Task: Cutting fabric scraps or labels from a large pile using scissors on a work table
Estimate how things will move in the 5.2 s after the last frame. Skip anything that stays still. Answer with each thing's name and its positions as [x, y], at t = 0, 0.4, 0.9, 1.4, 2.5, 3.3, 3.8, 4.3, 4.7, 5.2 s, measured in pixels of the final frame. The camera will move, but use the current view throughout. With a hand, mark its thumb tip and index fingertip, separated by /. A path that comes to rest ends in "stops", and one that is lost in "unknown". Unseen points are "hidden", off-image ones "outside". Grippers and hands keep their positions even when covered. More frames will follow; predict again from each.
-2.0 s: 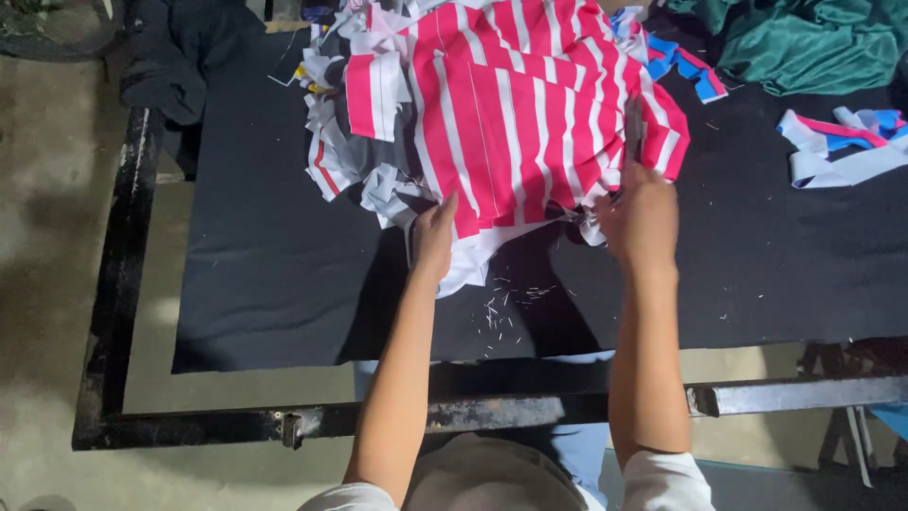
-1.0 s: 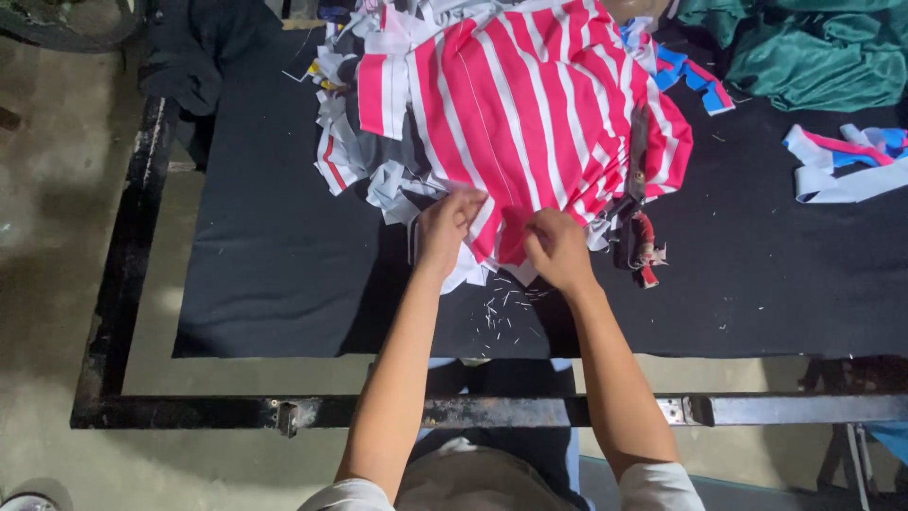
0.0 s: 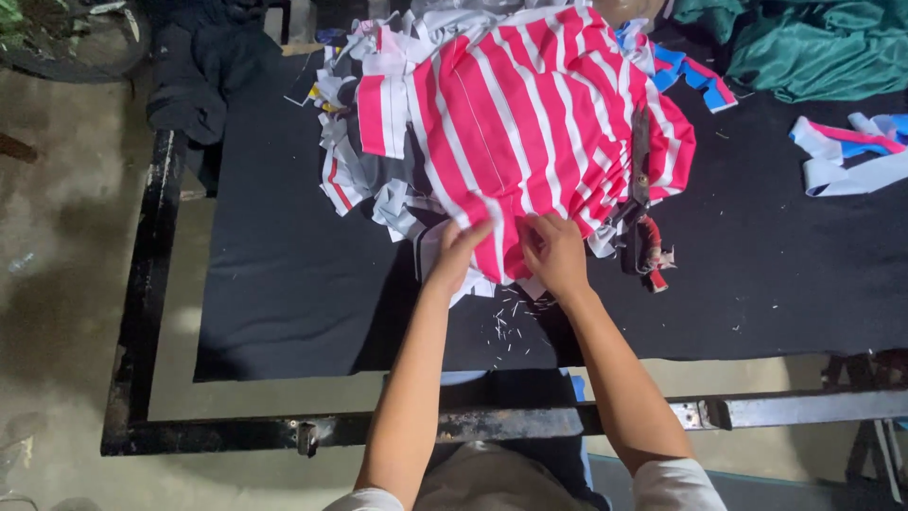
large tailor scissors with cloth-wrapped handles: [641, 204] [641, 204] [641, 204] [641, 204] [636, 201] [640, 205] [650, 174] [545, 323] [547, 348] [549, 350]
left hand: [486, 232]/[476, 217] [491, 224]/[490, 211] [501, 232]/[494, 221] [505, 244]/[479, 216] [478, 209]/[481, 201] [483, 217]/[469, 207] [491, 232]/[479, 206] [476, 234]/[477, 211] [484, 231]/[482, 202] [486, 236]/[487, 207]
right hand: [520, 242]/[521, 224] [518, 230]/[517, 224] [532, 226]/[538, 223] [570, 231]/[591, 214] [609, 241]/[642, 229] [643, 214]/[633, 219] [604, 232]/[628, 188] [571, 381]/[533, 361] [566, 403]/[538, 378] [563, 406]/[539, 382]

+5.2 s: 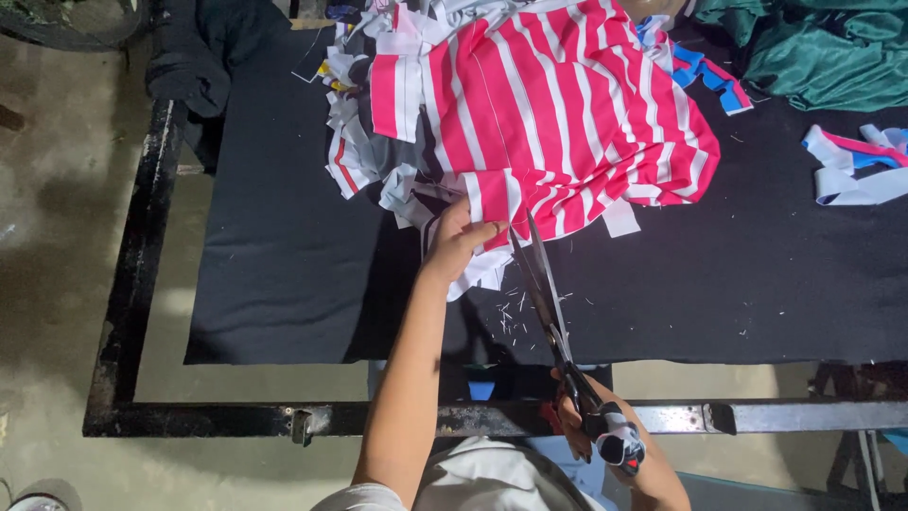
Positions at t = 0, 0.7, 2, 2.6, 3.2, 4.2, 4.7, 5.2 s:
large tailor scissors with cloth-wrapped handles: [559, 345] [552, 329] [537, 290] [529, 298] stops
left hand: [500, 225]/[502, 196] [509, 234]/[509, 200] [495, 204]/[497, 192] [481, 200]/[477, 183] [484, 204]/[466, 186] stops
right hand: [572, 403]/[547, 377] [572, 397]/[536, 364] [539, 348]/[526, 327] [531, 343]/[512, 329] [531, 373]/[521, 330] stops

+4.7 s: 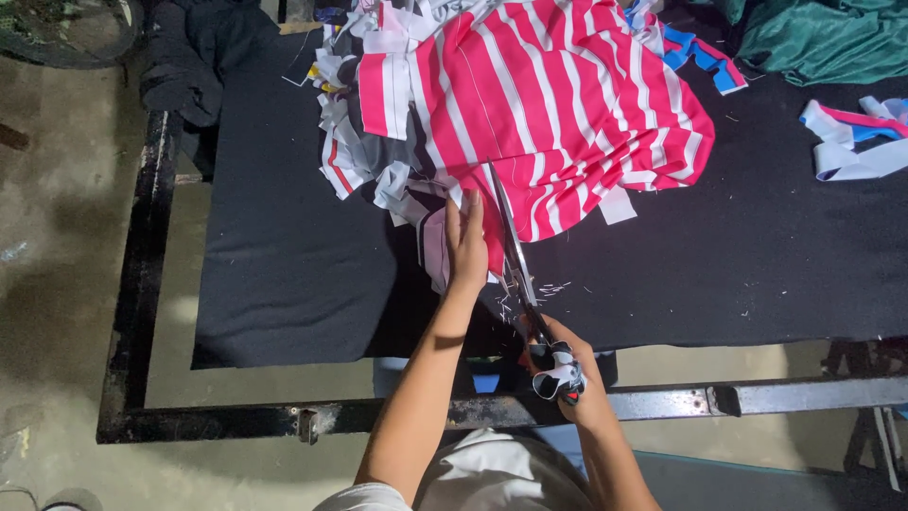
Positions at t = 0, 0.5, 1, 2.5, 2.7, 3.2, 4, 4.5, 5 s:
large tailor scissors with cloth-wrapped handles: [524, 291] [524, 291] [524, 292] [528, 296] [528, 295] [528, 295] [701, 264] [720, 192] [719, 188]
left hand: [473, 198]/[460, 179] [471, 196]/[462, 178] [472, 197]/[462, 181] [470, 200]/[461, 185] [471, 200]/[461, 184] [471, 201]/[461, 185] [467, 196]/[461, 180] [503, 183]/[482, 192] [521, 211]/[507, 221]
right hand: [533, 360]/[517, 322] [535, 357]/[518, 325] [534, 360]/[519, 325] [542, 364]/[521, 321] [537, 362]/[521, 327] [538, 373]/[522, 329] [710, 335]/[699, 278] [692, 219]/[713, 215] [694, 208]/[717, 199]

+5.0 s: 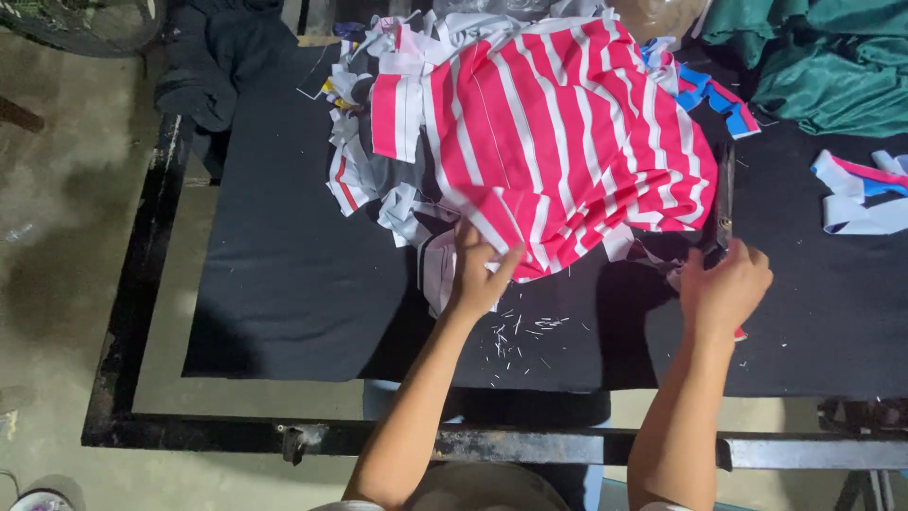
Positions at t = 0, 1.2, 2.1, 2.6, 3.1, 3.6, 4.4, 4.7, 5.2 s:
pink and white striped fabric: [565, 142] [573, 167] [566, 140] [563, 143] [570, 160] [577, 155] [572, 162] stops
large tailor scissors with cloth-wrapped handles: [724, 238] [723, 247] [723, 247] [723, 247] [723, 247] [723, 247] [720, 250] [706, 262] [716, 253]
left hand: [523, 249]/[508, 257] [479, 218]/[467, 254] [479, 216]/[491, 225] [486, 224]/[482, 224] [509, 230]/[499, 220] [488, 222]/[478, 226] [494, 237]/[489, 225] [484, 227]/[486, 224] [480, 225]/[467, 222]
right hand: [697, 255]/[720, 249] [587, 44]/[613, 56] [510, 62]/outside [610, 179]/[637, 171] [695, 231]/[698, 231] [634, 240]/[648, 222] [672, 283]/[721, 287] [694, 280]/[691, 299] [713, 251]/[703, 255]

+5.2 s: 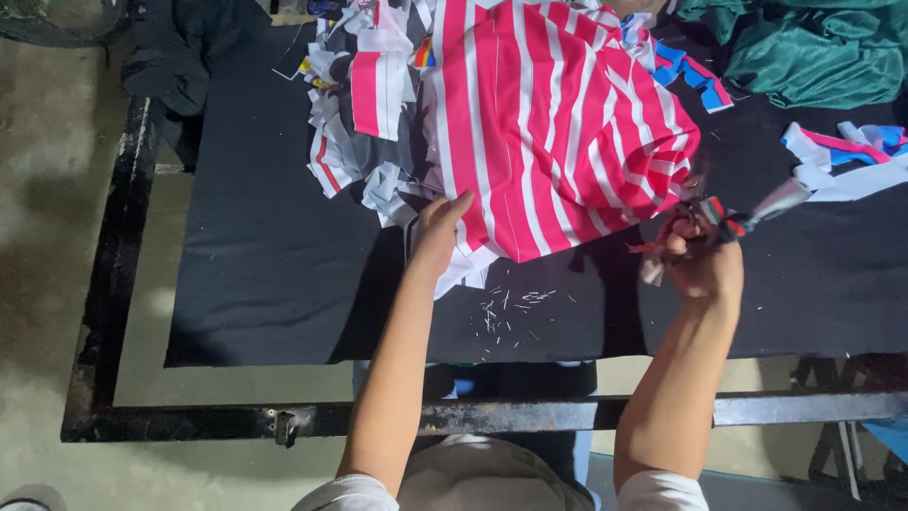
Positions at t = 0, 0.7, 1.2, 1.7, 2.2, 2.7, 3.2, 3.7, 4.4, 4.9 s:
large tailor scissors with cloth-wrapped handles: [698, 216] [571, 276] [534, 319] [525, 303] [509, 268] [505, 257] stops
left hand: [469, 195]/[454, 196] [484, 188]/[476, 195] [470, 187]/[474, 180] [467, 190]/[472, 178] [485, 188]/[475, 169] stops
right hand: [695, 215]/[686, 219] [600, 365]/[607, 342] [557, 397]/[548, 396] [533, 376]/[537, 374] [509, 335]/[500, 322] [507, 320]/[499, 293] [509, 309]/[500, 282] [504, 316]/[492, 303] [505, 322]/[491, 286] [503, 324]/[487, 297]

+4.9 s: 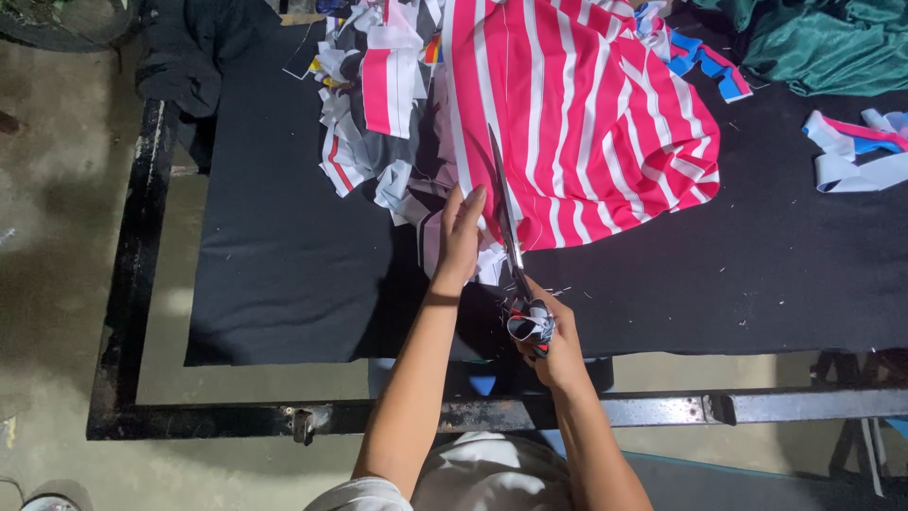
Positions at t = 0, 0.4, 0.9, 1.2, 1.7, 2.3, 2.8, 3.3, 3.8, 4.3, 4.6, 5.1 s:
pink and white striped fabric: [573, 116] [573, 117] [573, 116] [574, 117] [573, 117] [573, 118] [572, 118] [570, 122] [571, 124] [574, 119] [591, 119] [639, 151]
large tailor scissors with cloth-wrapped handles: [514, 255] [513, 256] [511, 256] [512, 255] [512, 256] [510, 257] [510, 256] [635, 315] [696, 201] stops
left hand: [496, 188]/[484, 165] [497, 186]/[484, 164] [496, 186]/[483, 163] [495, 187]/[481, 164] [492, 185]/[478, 161] [490, 188]/[476, 164] [485, 188]/[473, 166] [469, 193]/[450, 193] [473, 186]/[457, 181] [512, 199]/[506, 184] [547, 241]/[550, 233] [551, 244]/[557, 245]
right hand: [517, 324]/[501, 297] [514, 323]/[503, 313] [510, 322]/[507, 319] [511, 310]/[508, 320] [508, 315]/[509, 324] [510, 305]/[506, 319] [512, 328]/[509, 317] [640, 399]/[645, 325] [677, 233]/[688, 226] [522, 142]/[547, 102] [552, 81]/[558, 72] [687, 160]/[684, 158]

